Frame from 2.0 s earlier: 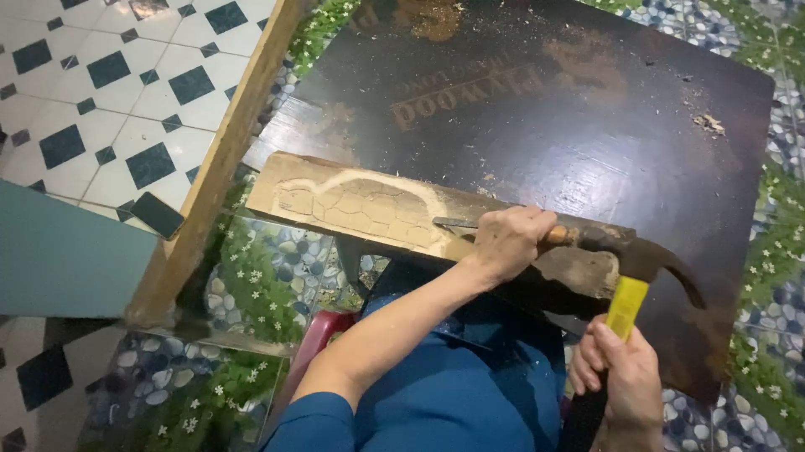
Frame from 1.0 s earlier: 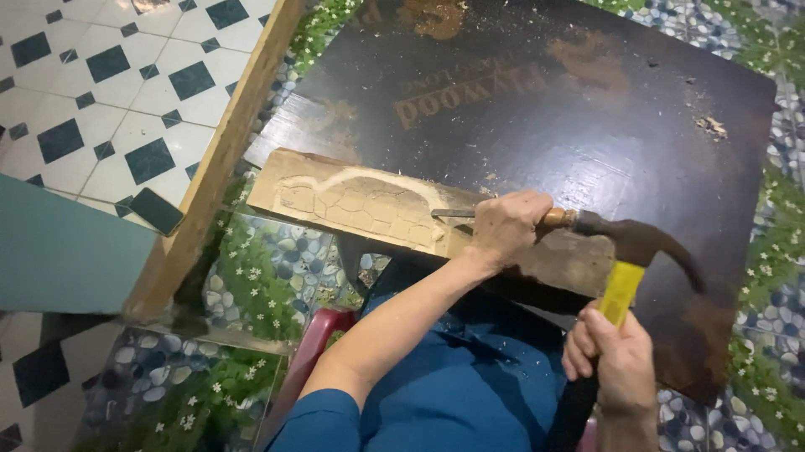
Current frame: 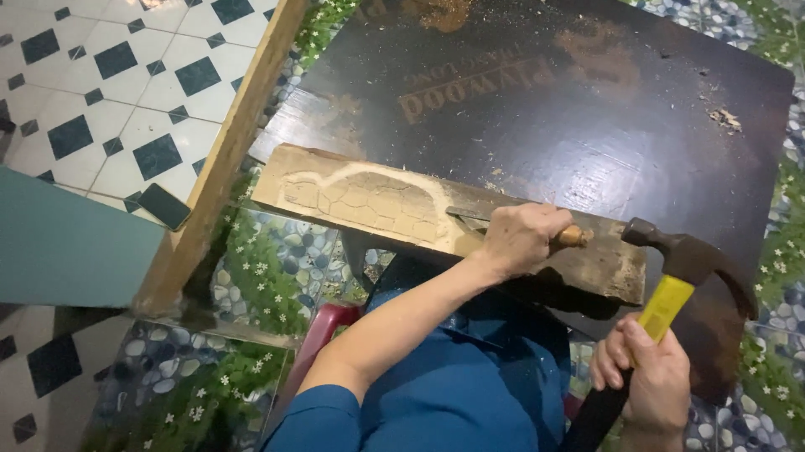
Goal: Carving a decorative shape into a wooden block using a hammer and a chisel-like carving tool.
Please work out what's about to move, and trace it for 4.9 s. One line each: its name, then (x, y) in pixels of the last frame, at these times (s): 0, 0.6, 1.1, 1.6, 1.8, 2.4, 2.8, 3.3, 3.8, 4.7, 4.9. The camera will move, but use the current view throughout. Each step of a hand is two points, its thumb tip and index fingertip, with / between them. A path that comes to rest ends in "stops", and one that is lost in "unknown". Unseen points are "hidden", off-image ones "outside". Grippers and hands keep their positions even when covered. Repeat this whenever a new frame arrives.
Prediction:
claw hammer with yellow and black handle: (655, 320) (612, 311) (618, 316) (634, 322) (656, 332) (621, 321) (634, 329) (629, 324) (646, 328) (650, 331) (621, 327)
wood-handled chisel: (518, 225) (504, 215) (505, 219) (510, 232) (522, 241) (508, 229) (518, 240) (509, 233) stops
left hand: (581, 233)/(551, 234) (533, 211)/(531, 226) (535, 215)/(533, 231) (575, 246)/(542, 248) (564, 241)/(550, 251) (558, 230)/(539, 244) (571, 242)/(549, 254) (530, 237)/(537, 244) (543, 237)/(542, 249) (543, 237)/(537, 251) (524, 241)/(534, 252)
right hand: (629, 321)/(621, 323) (586, 315)/(581, 320) (594, 322)/(586, 328) (607, 330)/(601, 331) (626, 339)/(619, 343) (603, 327)/(596, 329) (606, 335)/(601, 338) (606, 329)/(599, 332) (616, 335)/(613, 338) (622, 336)/(617, 340) (595, 331)/(591, 334)

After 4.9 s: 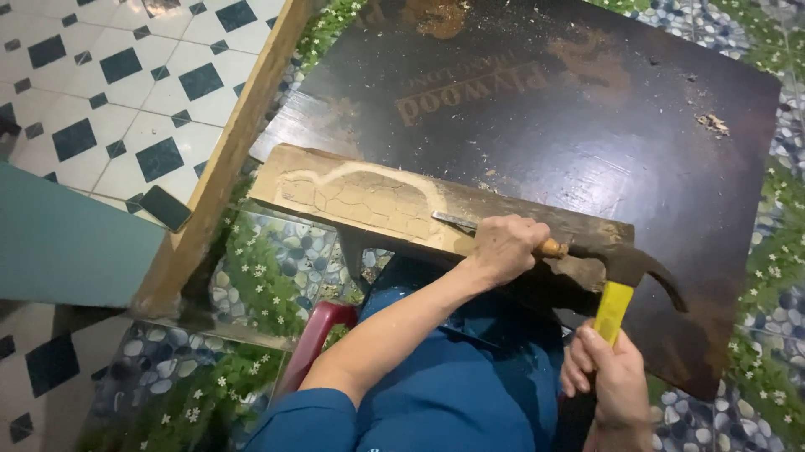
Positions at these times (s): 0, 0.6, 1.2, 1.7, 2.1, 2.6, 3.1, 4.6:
claw hammer with yellow and black handle: (609, 320) (610, 319) (607, 319) (605, 318) (604, 318) (604, 317) (586, 280) (656, 284)
wood-handled chisel: (501, 234) (500, 230) (502, 221) (496, 217) (493, 215) (493, 214) (484, 208) (482, 200)
left hand: (515, 238)/(524, 248) (552, 227)/(529, 240) (556, 215)/(537, 225) (556, 213)/(530, 224) (552, 212)/(526, 220) (554, 209)/(527, 218) (520, 209)/(530, 209) (531, 187)/(513, 201)
right hand: (584, 325)/(581, 328) (589, 325)/(581, 327) (589, 324)/(580, 329) (588, 325)/(579, 328) (587, 326)/(579, 327) (585, 324)/(579, 324) (564, 298)/(566, 310) (613, 291)/(615, 298)

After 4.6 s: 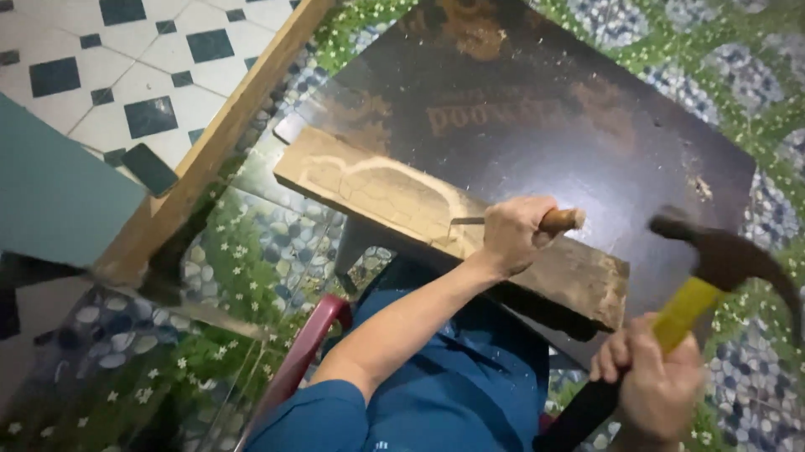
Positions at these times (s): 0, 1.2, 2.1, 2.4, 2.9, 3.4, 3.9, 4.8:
claw hammer with yellow and black handle: (677, 321) (671, 318) (642, 328) (656, 326) (640, 328) (659, 340) (651, 336) (659, 328)
wood-handled chisel: (518, 221) (517, 226) (518, 230) (518, 230) (520, 238) (519, 238) (517, 233) (515, 229)
left hand: (570, 216)/(547, 227) (573, 226)/(550, 230) (576, 232)/(545, 238) (575, 232)/(547, 236) (578, 242)/(547, 247) (578, 239)/(548, 246) (577, 236)/(546, 241) (574, 229)/(545, 235)
right hand: (635, 322)/(637, 330) (628, 310)/(621, 334) (607, 328)/(606, 338) (614, 326)/(616, 340) (605, 329)/(602, 343) (618, 338)/(625, 343) (614, 332)/(616, 343) (618, 326)/(620, 338)

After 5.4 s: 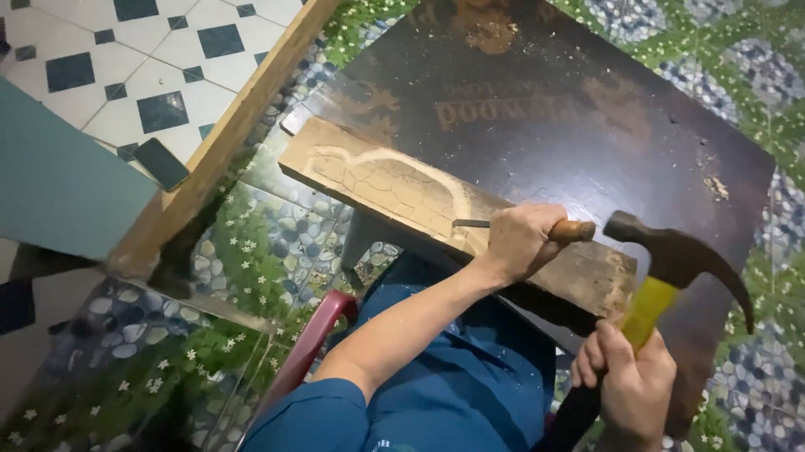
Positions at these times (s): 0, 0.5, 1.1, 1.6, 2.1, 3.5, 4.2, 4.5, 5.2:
claw hammer with yellow and black handle: (640, 321) (647, 329) (626, 312) (608, 303) (604, 301) (598, 312) (599, 303) (625, 304) (656, 331)
wood-handled chisel: (525, 227) (526, 236) (526, 252) (523, 249) (522, 249) (271, 130) (280, 150) (312, 151) (451, 220)
long carved wooden block: (455, 218) (455, 218) (455, 218) (455, 218) (455, 218) (449, 216) (451, 218) (479, 219) (525, 220)
left hand: (585, 232)/(551, 236) (587, 248)/(557, 248) (574, 259)/(556, 264) (554, 255)/(546, 263) (551, 253)/(547, 263) (295, 131)/(272, 123) (301, 150)/(289, 149) (331, 150)/(325, 152) (478, 228)/(491, 213)
right hand: (606, 323)/(603, 334) (613, 329)/(609, 338) (602, 313)/(599, 320) (590, 305)/(589, 310) (585, 302)/(584, 305) (584, 298)/(579, 303) (584, 297)/(580, 301) (609, 296)/(609, 300) (636, 324)/(633, 327)

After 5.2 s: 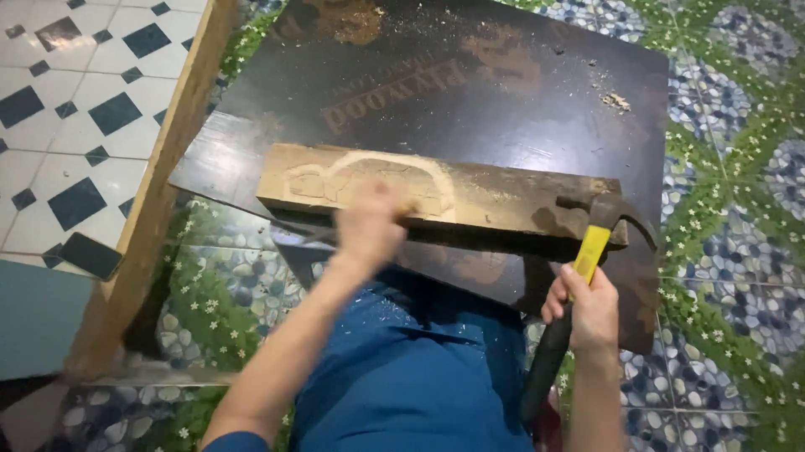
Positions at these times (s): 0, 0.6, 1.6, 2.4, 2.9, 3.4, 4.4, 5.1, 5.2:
claw hammer with yellow and black handle: (584, 266) (576, 282) (567, 284) (568, 284) (567, 285) (567, 284) (571, 273) stops
wood-handled chisel: (365, 223) (416, 252) (417, 243) (428, 262) (426, 265) (429, 240) (408, 247) (423, 247) (426, 252)
left hand: (393, 222)/(401, 204) (446, 246)/(440, 244) (428, 241)/(451, 216) (446, 258)/(455, 222) (446, 265)/(451, 211) (465, 237)/(449, 209) (417, 254)/(446, 204) (438, 257)/(461, 207) (450, 254)/(464, 216)
right hand: (564, 265)/(564, 269) (556, 286)/(554, 285) (548, 289)/(546, 287) (547, 289)/(546, 291) (547, 290)/(544, 288) (547, 288)/(545, 288) (549, 278)/(549, 282) stops

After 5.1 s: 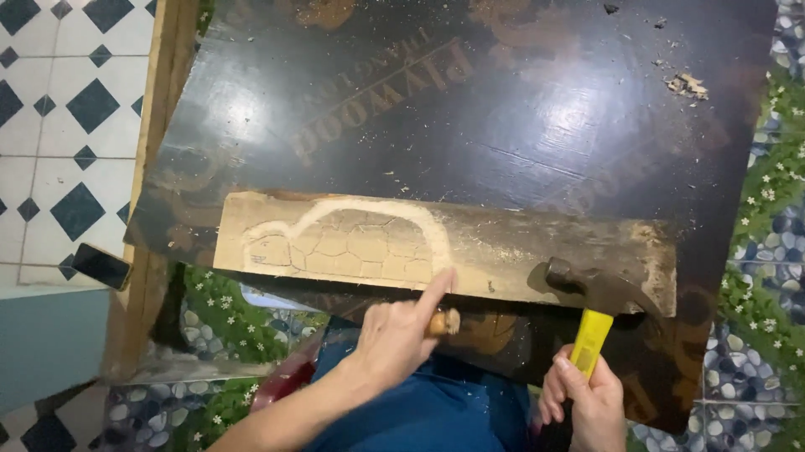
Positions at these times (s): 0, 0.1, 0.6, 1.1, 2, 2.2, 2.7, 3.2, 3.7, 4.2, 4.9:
claw hammer with yellow and black handle: (585, 352) (585, 351) (584, 351) (598, 355) (626, 359) (649, 356) (634, 356) (639, 359) (654, 362) (690, 370) (648, 429)
wood-handled chisel: (402, 326) (404, 340) (375, 228) (517, 288) (517, 255) (518, 254) (520, 266) (520, 262) (512, 256) (501, 259) (493, 290)
left hand: (423, 332)/(449, 276) (435, 340)/(453, 290) (417, 205)/(411, 229) (588, 313)/(559, 299) (559, 252)/(548, 257) (573, 262)/(548, 257) (587, 261)/(555, 270) (543, 243)/(551, 266) (583, 255)/(557, 257) (568, 267)/(546, 257) (561, 315)/(537, 295)
right hand: (558, 358)/(555, 359) (559, 360)/(556, 360) (559, 357)/(554, 359) (573, 363)/(575, 376) (598, 363)/(591, 366) (616, 357)/(613, 356) (608, 359)/(599, 361) (610, 359)/(603, 361) (619, 368)/(611, 366) (629, 361)/(630, 381) (601, 425)/(594, 447)

